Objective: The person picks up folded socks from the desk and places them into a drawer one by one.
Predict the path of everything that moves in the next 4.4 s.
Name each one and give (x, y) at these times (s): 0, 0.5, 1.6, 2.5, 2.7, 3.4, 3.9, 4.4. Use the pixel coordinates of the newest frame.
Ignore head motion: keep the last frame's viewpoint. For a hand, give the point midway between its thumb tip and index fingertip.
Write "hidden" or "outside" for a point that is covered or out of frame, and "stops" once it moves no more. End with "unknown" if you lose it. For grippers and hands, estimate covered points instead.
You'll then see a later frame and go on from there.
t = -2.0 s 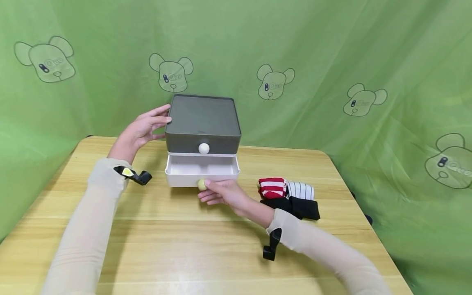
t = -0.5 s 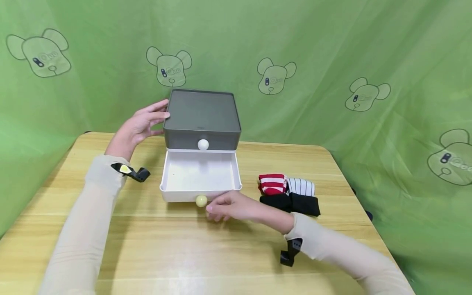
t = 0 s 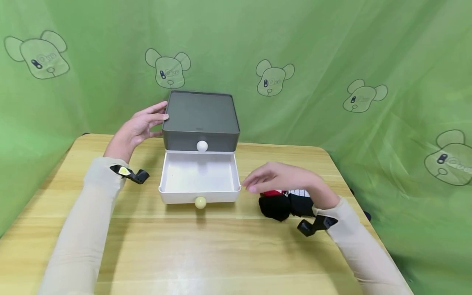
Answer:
red and white striped socks: (271, 193) (271, 193) (266, 184) (255, 171) (246, 168) (202, 164) (187, 165) (182, 172)
right hand: (258, 188) (278, 175) (274, 180) (262, 169) (254, 166) (213, 161) (199, 161) (193, 167)

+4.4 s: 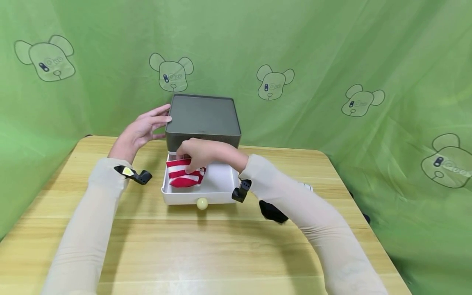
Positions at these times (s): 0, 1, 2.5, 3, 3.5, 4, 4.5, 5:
folded black socks: (273, 212) (273, 212) (273, 212) (273, 212) (273, 212) (276, 210) (275, 210) (270, 202)
right hand: (195, 168) (193, 173) (248, 160) (280, 173) (280, 195) (280, 202) (281, 206) (277, 200)

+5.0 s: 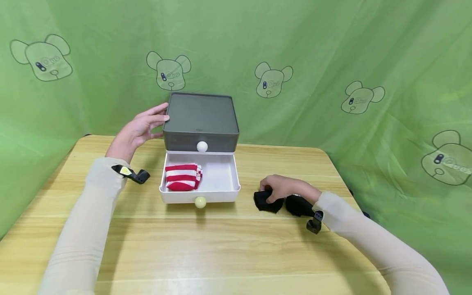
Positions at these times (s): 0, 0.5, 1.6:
folded black socks: (268, 201) (266, 194) (245, 156)
right hand: (276, 198) (273, 191) (258, 156)

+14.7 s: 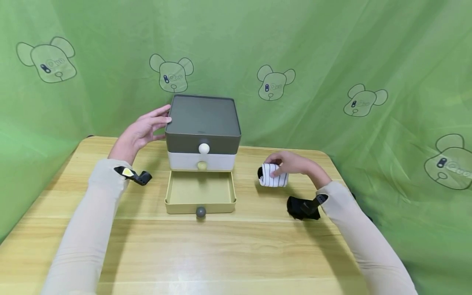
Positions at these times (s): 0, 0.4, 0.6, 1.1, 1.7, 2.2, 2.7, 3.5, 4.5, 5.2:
white pinstriped socks: (273, 175) (247, 170) (231, 172) (219, 180) (218, 185) (217, 190) stops
right hand: (278, 171) (253, 165) (238, 168) (226, 174) (226, 180) (224, 184) (223, 185) (231, 179) (303, 196) (304, 204)

